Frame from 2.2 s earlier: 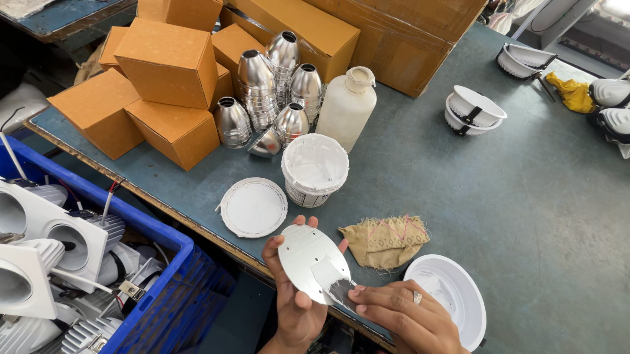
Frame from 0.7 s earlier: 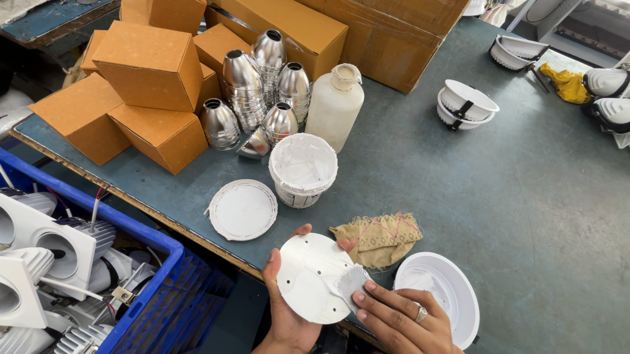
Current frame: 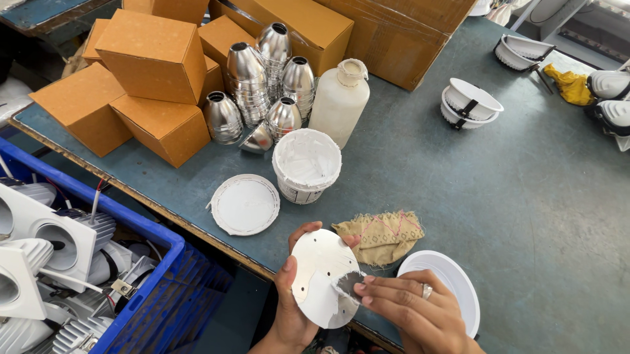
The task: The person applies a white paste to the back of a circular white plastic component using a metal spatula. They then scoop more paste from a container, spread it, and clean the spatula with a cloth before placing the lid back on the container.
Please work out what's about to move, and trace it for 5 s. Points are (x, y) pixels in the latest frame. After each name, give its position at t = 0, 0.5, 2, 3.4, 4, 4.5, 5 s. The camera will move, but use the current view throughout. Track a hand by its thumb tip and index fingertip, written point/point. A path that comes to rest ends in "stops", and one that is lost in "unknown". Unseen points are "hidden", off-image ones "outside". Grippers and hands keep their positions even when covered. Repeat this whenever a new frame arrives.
round white LED plate: (326, 278) (333, 278) (331, 284) (328, 263) stops
flat metal spatula: (350, 285) (356, 280) (363, 263) (373, 268) (367, 276) (379, 287) (367, 295)
left hand: (287, 252)/(321, 224) (299, 261)/(324, 224) (306, 292)/(312, 235) (290, 251)/(310, 214) (297, 251)/(310, 214) (288, 246)/(307, 211) (299, 253)/(303, 216)
right hand: (385, 304)/(372, 303) (397, 295)/(380, 292) (392, 287)/(382, 277) (405, 288)/(396, 282) (403, 290)/(391, 291) (409, 302)/(407, 305) (387, 314)/(390, 311)

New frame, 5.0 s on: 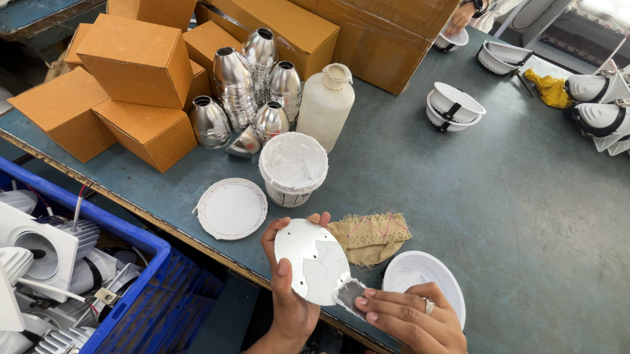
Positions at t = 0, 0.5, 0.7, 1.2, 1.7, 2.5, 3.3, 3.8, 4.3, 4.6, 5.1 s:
round white LED plate: (312, 262) (314, 264) (316, 265) (320, 269) (317, 264) (319, 266) (318, 262) (318, 250) (329, 256) (326, 249) (355, 279)
flat metal spatula: (352, 296) (360, 299) (359, 303) (370, 278) (367, 279) (377, 295) (383, 285) (383, 276) (377, 290) (402, 287) (382, 266)
left hand: (283, 257)/(287, 219) (270, 239)/(305, 216) (272, 238)/(309, 216) (291, 275)/(302, 219) (288, 269)/(291, 219) (290, 273)/(290, 221) (281, 259)/(297, 214) (270, 225)/(309, 201) (294, 257)/(320, 202) (281, 226)/(321, 195) (349, 325)/(337, 221)
right hand: (373, 314)/(375, 311) (391, 322)/(386, 317) (382, 325)/(383, 322) (400, 297)/(392, 291) (374, 322)/(380, 304) (406, 311)/(404, 312) (420, 304)/(414, 300) (415, 287)/(410, 276) (408, 302)/(399, 290) (440, 303)/(433, 291) (401, 285)/(405, 269)

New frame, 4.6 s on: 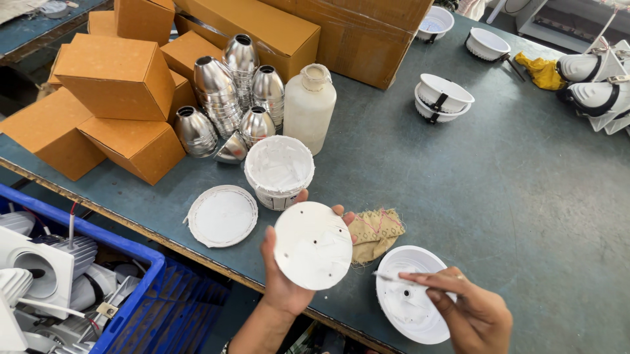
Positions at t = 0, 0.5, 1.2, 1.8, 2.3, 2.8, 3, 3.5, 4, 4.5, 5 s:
round white LED plate: (313, 246) (342, 273) (350, 280) (348, 281) (351, 290) (352, 292) (347, 290) stops
flat metal spatula: (392, 278) (368, 259) (355, 263) (352, 262) (371, 265) (356, 267) (351, 267) (359, 273) (367, 269) (352, 266) (361, 272)
left hand: (265, 225)/(307, 193) (334, 319)/(324, 217) (341, 300)/(329, 225) (340, 307)/(330, 227) (355, 338)/(330, 228) (345, 340)/(331, 243) (330, 315)/(326, 240) (350, 329)/(325, 234) (359, 333)/(326, 233) (358, 342)/(328, 231) (364, 338)/(326, 230)
right hand: (430, 292)/(422, 281) (388, 277)/(390, 260) (375, 285)/(374, 267) (383, 285)/(381, 272) (406, 284)/(403, 265) (388, 291)/(384, 276) (382, 289)/(377, 275) (391, 292)/(387, 279) (400, 283)/(396, 266) (378, 289)/(378, 268) (387, 292)/(390, 278)

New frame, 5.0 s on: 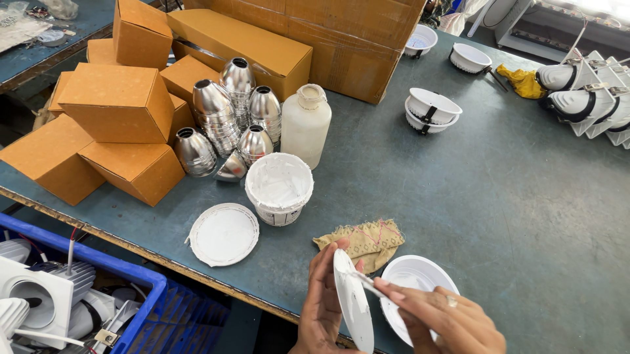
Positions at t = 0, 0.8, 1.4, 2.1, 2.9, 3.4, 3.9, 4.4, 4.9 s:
round white LED plate: (353, 301) (346, 299) (346, 295) (345, 300) (335, 290) (328, 290) (317, 287) (339, 296) (339, 287)
flat metal spatula: (367, 283) (366, 290) (382, 315) (354, 291) (338, 306) (348, 302) (344, 316) (363, 297) (368, 308)
left hand: (373, 349)/(330, 243) (350, 343)/(324, 244) (357, 345)/(323, 242) (344, 349)/(324, 243) (317, 326)/(319, 235) (319, 328)/(297, 242) (319, 327)/(278, 256) (323, 342)/(309, 249) (328, 333)/(308, 242)
right hand: (393, 302)/(396, 288) (400, 306)/(400, 291) (395, 330)/(392, 319) (387, 307)/(386, 294) (373, 338)/(366, 325) (379, 333)/(374, 319) (371, 346)/(366, 343) (402, 313)/(390, 307) (403, 324)/(399, 312)

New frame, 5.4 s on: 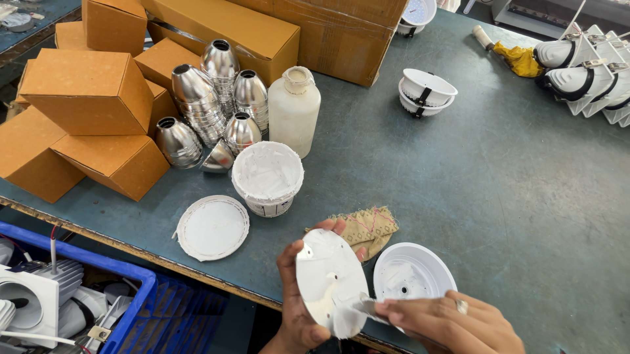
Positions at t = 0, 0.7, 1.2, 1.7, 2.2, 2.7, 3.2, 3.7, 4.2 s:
round white LED plate: (332, 282) (342, 299) (344, 303) (338, 301) (348, 296) (345, 288) (341, 288) (332, 288) (328, 284)
flat metal spatula: (369, 309) (359, 303) (372, 306) (385, 305) (355, 293) (332, 299) (331, 303) (353, 305) (353, 314)
left hand: (323, 331)/(302, 237) outside/(310, 249) outside/(319, 274) outside/(307, 264) (307, 283)/(331, 234) (307, 274)/(325, 234) (300, 268)/(321, 233) (296, 293)/(307, 236) (299, 294)/(299, 237)
right hand: (407, 328)/(403, 316) (396, 315)/(393, 303) (403, 318)/(398, 297) (418, 318)/(413, 297) (386, 311)/(380, 293) (360, 324)/(357, 309) (362, 323)/(356, 306) (385, 323)/(378, 306) (385, 340)/(379, 319)

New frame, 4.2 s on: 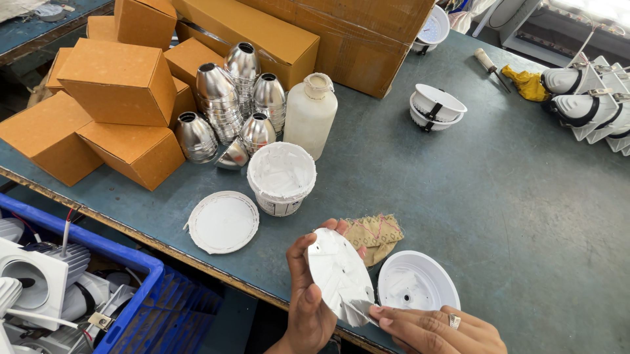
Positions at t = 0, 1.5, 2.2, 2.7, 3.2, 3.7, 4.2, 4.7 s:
round white LED plate: (341, 277) (349, 275) (426, 288) (461, 308) (409, 300) (433, 121) (429, 93) (424, 97)
flat metal spatula: (361, 309) (394, 300) (526, 305) (544, 328) (507, 306) (503, 219) (484, 223) (480, 227)
white round lamp housing: (417, 295) (417, 295) (417, 295) (417, 295) (394, 293) (434, 112) (429, 90) (423, 96)
white round lamp housing: (439, 102) (439, 102) (439, 102) (439, 102) (439, 102) (439, 102) (439, 102) (421, 112)
white round lamp housing: (433, 118) (433, 118) (433, 118) (433, 118) (433, 118) (433, 118) (433, 118) (420, 122)
left hand: (313, 284)/(313, 232) (306, 259)/(331, 223) (410, 302)/(420, 251) (425, 316)/(437, 286) (371, 290)/(364, 273) (412, 112)/(407, 105) (421, 81)/(412, 86) (419, 137)/(407, 133)
right hand: (391, 336)/(387, 315) (420, 315)/(418, 306) (555, 319)/(548, 309) (571, 340)/(564, 326) (518, 317)/(517, 309) (514, 230)/(515, 228) (497, 230)/(496, 229) (494, 234)/(493, 230)

